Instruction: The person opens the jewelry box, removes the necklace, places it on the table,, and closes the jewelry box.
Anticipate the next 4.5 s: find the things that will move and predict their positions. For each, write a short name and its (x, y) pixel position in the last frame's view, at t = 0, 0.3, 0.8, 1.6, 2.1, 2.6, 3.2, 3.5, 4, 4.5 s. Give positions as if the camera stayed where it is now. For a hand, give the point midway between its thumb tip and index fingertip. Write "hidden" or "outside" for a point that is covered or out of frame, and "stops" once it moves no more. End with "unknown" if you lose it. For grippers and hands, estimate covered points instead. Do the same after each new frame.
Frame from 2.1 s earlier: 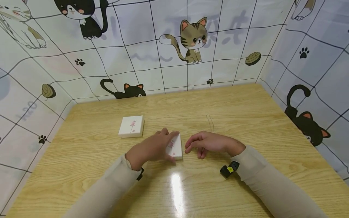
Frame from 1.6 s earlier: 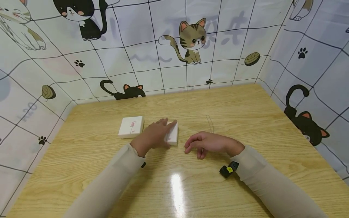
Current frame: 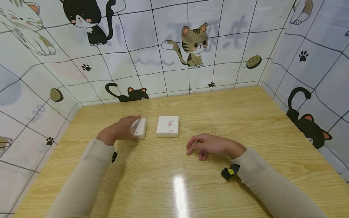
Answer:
white box lid with pink flower print: (136, 128) (136, 128) (137, 136) (160, 155) (175, 159) (176, 159) (179, 155) stops
white jewelry box base: (140, 136) (139, 137) (140, 145) (164, 164) (179, 171) (179, 171) (182, 167) stops
left hand: (142, 127) (140, 128) (141, 137) (164, 157) (177, 164) (178, 161) (183, 157) stops

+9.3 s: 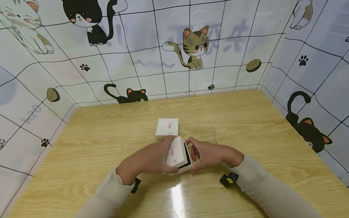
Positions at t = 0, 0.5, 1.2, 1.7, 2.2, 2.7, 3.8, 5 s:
white box lid with pink flower print: (174, 152) (149, 155) (141, 159) (135, 156) stops
white jewelry box base: (182, 165) (177, 160) stops
black foam jewelry pad: (187, 159) (187, 159) (187, 159) (187, 159) (187, 159) (175, 153) (173, 157) (174, 157)
left hand: (179, 154) (155, 156) (147, 160) (176, 155) (178, 156) stops

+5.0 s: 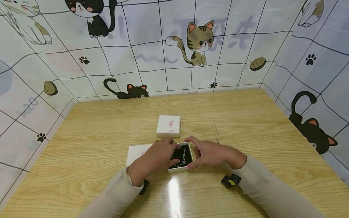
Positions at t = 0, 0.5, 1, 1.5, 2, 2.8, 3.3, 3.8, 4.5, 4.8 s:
left hand: (181, 156) (180, 156) (180, 156) (181, 155) (182, 151) (180, 148) (181, 150) (183, 149) (184, 150) (184, 155)
right hand: (187, 154) (187, 154) (187, 154) (187, 154) (188, 154) (188, 154) (188, 153) (190, 160) stops

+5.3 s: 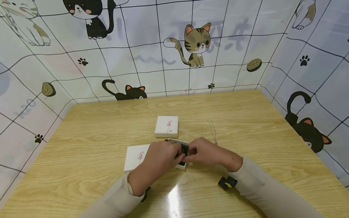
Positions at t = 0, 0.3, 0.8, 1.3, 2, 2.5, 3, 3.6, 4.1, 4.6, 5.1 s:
black foam jewelry pad: (183, 153) (183, 153) (184, 153) (184, 152) (183, 153) (183, 154) (181, 155) (181, 155) (180, 155) (175, 154) (175, 154)
left hand: (182, 156) (182, 154) (180, 151) (179, 150) (180, 149) (180, 147) (179, 145) (178, 145) (180, 147) (165, 146) (166, 152)

